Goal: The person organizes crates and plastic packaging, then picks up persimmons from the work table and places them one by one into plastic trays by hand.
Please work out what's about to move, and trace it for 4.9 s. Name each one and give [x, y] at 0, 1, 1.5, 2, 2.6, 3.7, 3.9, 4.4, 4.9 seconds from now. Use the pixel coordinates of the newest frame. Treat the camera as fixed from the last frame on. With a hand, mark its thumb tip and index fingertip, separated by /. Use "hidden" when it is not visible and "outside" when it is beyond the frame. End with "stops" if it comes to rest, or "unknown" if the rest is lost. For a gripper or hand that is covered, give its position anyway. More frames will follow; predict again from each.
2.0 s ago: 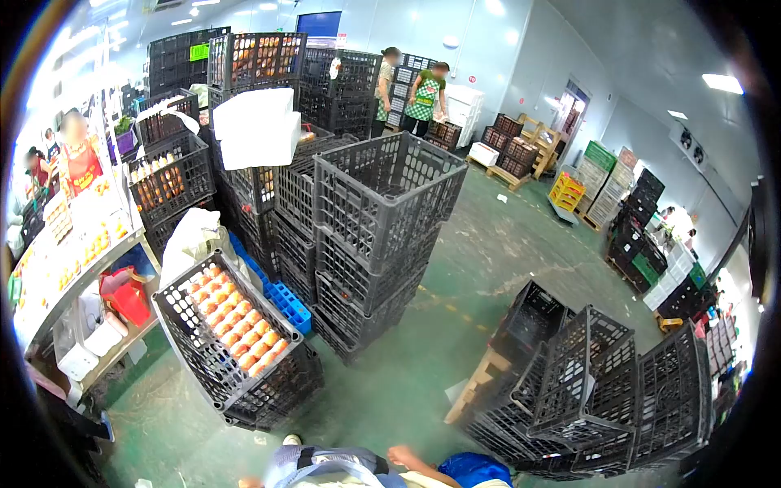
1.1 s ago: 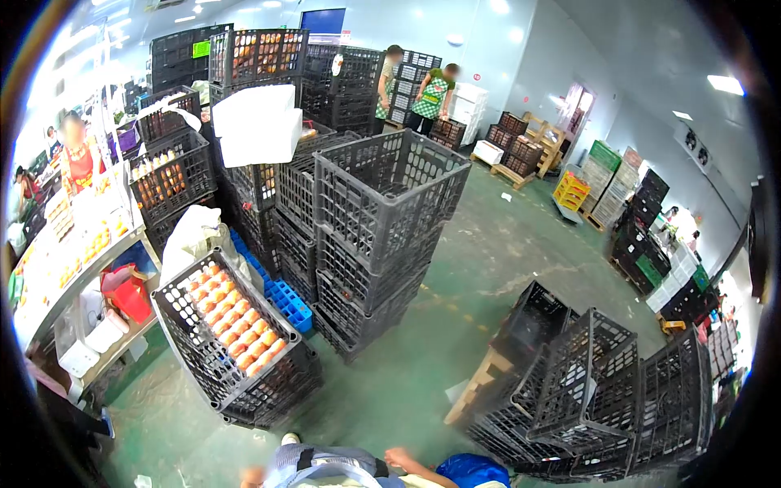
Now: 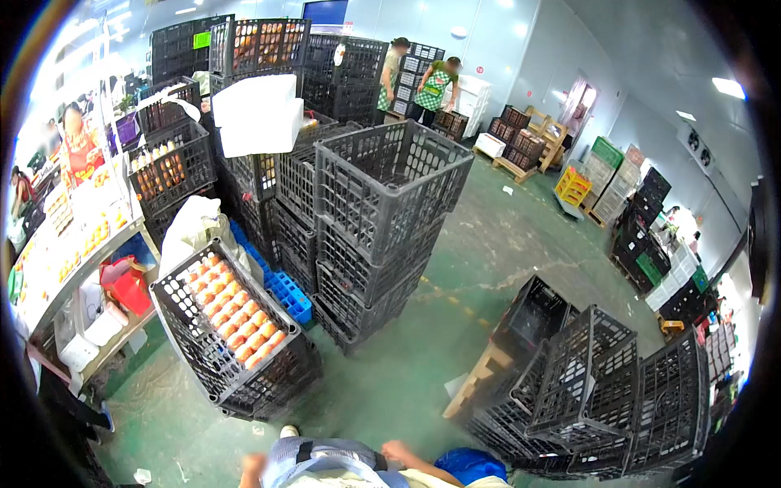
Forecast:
left hand: [262, 455]/[262, 456] [171, 474]/[175, 475] [126, 431]/[130, 433] [112, 449]/[115, 451] [53, 351]/[55, 352] [58, 284]/[60, 288] [59, 285]/[60, 289] [56, 283]/[58, 287] [49, 263]/[51, 264]
right hand: [380, 445]/[379, 447] [236, 437]/[236, 436] [221, 424]/[226, 427] [118, 347]/[120, 348] [67, 318]/[68, 319] [70, 257]/[72, 251] [71, 259]/[73, 252] [70, 259]/[73, 252] [64, 248]/[70, 250]

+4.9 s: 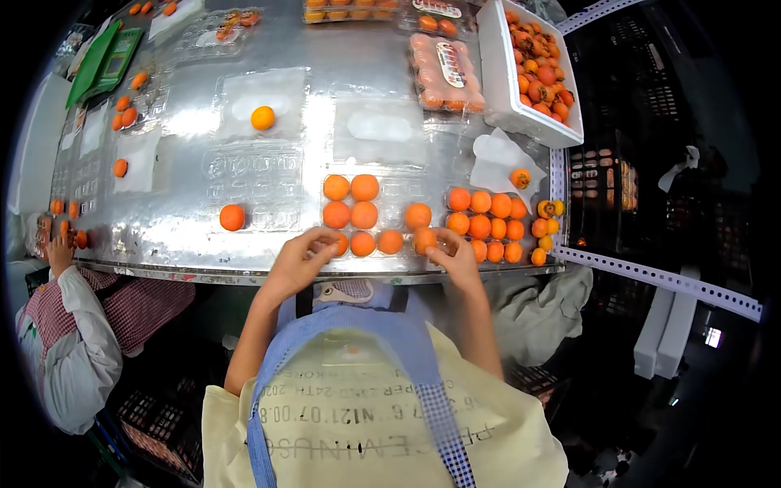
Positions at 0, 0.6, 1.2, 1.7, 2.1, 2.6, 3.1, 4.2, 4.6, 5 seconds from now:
orange persimmon: [425, 240] [383, 243] [424, 219] [568, 77] hidden hidden hidden hidden hidden hidden
orange persimmon: [417, 216] [417, 216] [417, 216] [417, 216] [417, 216] [416, 216] [437, 216] [353, 229] [356, 230] [359, 235]
left hand: [338, 252]/[337, 239] [393, 270]/[398, 229] [375, 249]/[374, 209] [372, 246]/[374, 224] [348, 244]/[350, 225] [354, 251]/[357, 237] [356, 256]/[361, 242] [362, 251]/[358, 216] [362, 252]/[362, 217] [367, 260]/[376, 224]
right hand: [426, 249]/[428, 232] [395, 244]/[378, 239] [423, 235]/[434, 202] [571, 87]/[566, 85] [475, 176]/[478, 162] [421, 233]/[420, 203] [447, 226]/[440, 199] [359, 242]/[353, 233] [358, 243]/[360, 233] [364, 235]/[358, 242]

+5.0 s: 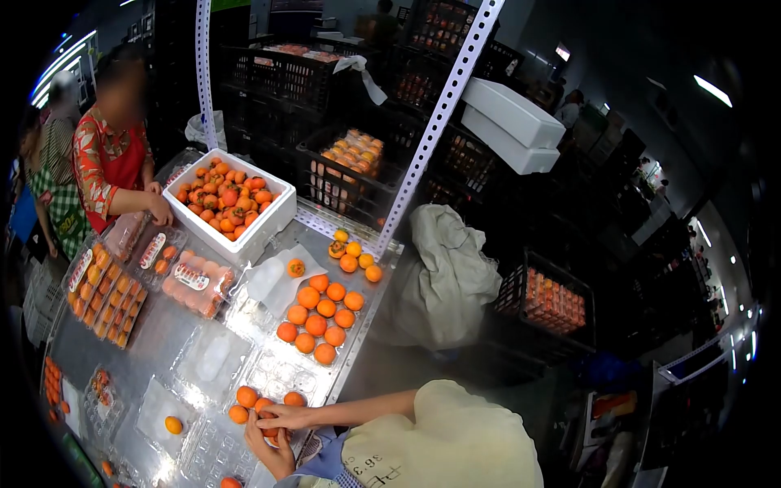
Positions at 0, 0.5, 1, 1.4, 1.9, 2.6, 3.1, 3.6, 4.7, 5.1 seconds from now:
orange persimmon: [266, 423] [267, 423] [268, 426] [265, 425] [256, 324] hidden hidden hidden hidden hidden
orange persimmon: [264, 405] [264, 405] [264, 405] [264, 405] [264, 405] [264, 405] [264, 405] [261, 406] [260, 408] [256, 421]
left hand: [278, 431]/[252, 414] [281, 431]/[251, 414] [274, 430]/[260, 419] [273, 429]/[248, 415] [261, 437]/[247, 430] [254, 435]/[248, 430] [262, 431]/[257, 425] [263, 430]/[258, 425] [267, 430]/[251, 423] [273, 428]/[241, 421]
right hand: [258, 424]/[269, 427] [261, 424]/[258, 427] [261, 422]/[260, 429] [260, 421]/[257, 427] [253, 310]/[249, 314] [230, 329]/[221, 313] [277, 419]/[261, 410] [269, 412]/[260, 406] [266, 418]/[252, 398] [257, 425]/[248, 413]

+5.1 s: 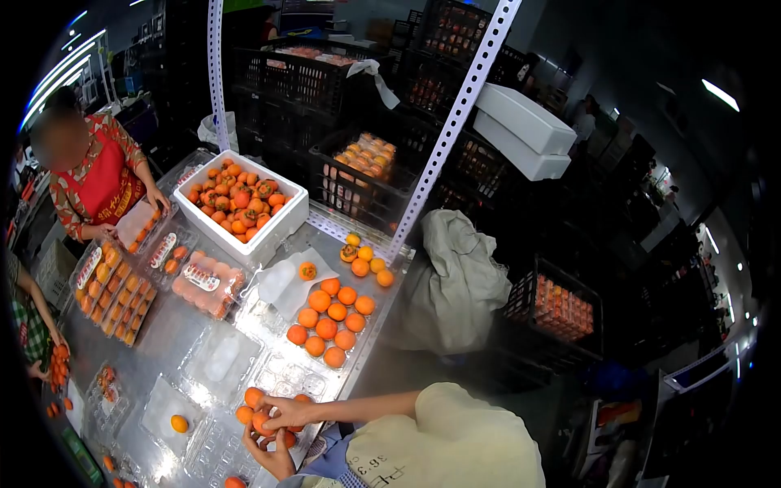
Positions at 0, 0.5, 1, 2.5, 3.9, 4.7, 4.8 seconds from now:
orange persimmon: [264, 422] [268, 426] [270, 427] [256, 414] [271, 408] [258, 427] [252, 429]
left hand: [281, 430]/[249, 422] [277, 432]/[251, 425] [282, 433]/[259, 425] [256, 420]/[260, 407] [271, 421]/[280, 404] [275, 428]/[263, 418] [278, 429]/[256, 420]
right hand: [265, 427]/[256, 414] [266, 440]/[259, 423] [262, 427]/[268, 426] [276, 391]/[268, 388] [296, 412]/[269, 401] [284, 421]/[258, 412] [280, 423]/[254, 407]

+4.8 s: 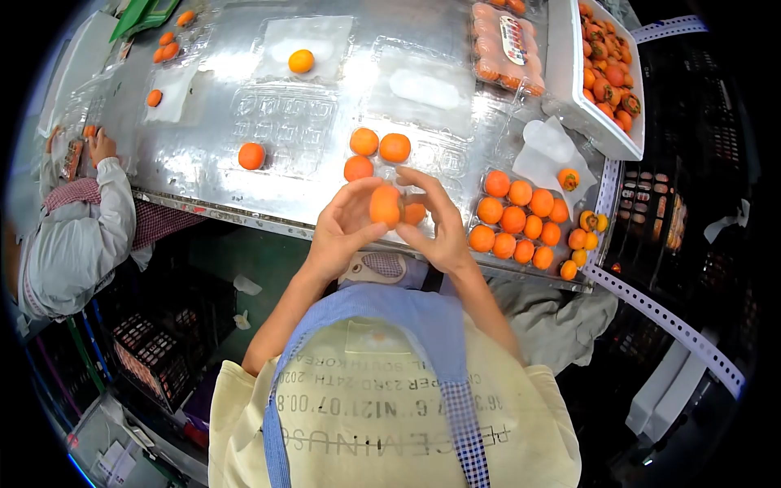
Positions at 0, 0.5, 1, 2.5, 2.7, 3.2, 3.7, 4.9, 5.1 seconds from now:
orange persimmon: [386, 206] [387, 191] [387, 192] [409, 183] [484, 149] [622, 116] stops
orange persimmon: [394, 148] [394, 148] [394, 148] [394, 148] [394, 148] [394, 148] [394, 148] [398, 147] [400, 169]
left hand: [385, 225]/[383, 182] [386, 218]/[385, 165] [386, 204]/[388, 174] [384, 194]/[370, 164] [380, 188]/[373, 164] [376, 180]/[375, 169] [346, 171]/[345, 162] [348, 179]/[347, 172] [363, 176]/[377, 170]
right hand: [396, 224]/[406, 176] [387, 213]/[395, 173] [386, 218]/[396, 172] [401, 205]/[414, 168] [480, 157]/[485, 134] [621, 114]/[638, 117] [443, 179]/[450, 160] [396, 159]/[399, 130] [399, 187]/[401, 148]

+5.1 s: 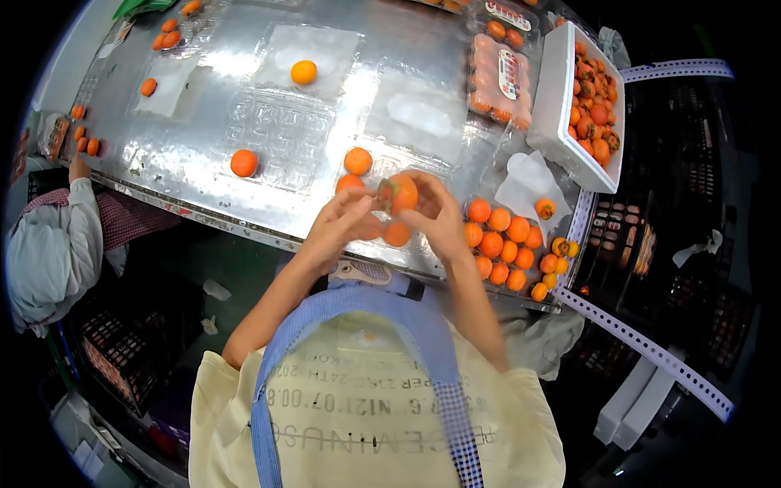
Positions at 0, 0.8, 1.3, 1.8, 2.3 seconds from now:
orange persimmon: [398, 194] [591, 111] hidden hidden hidden
left hand: [365, 199]/[376, 193] [360, 201]/[368, 199] [321, 181]/[325, 173] [310, 193]/[313, 184] [320, 194]/[323, 186]
right hand: [400, 213]/[402, 175] [587, 103]/[586, 109] [525, 122]/[528, 111] [356, 169]/[354, 151] [366, 182]/[365, 155]

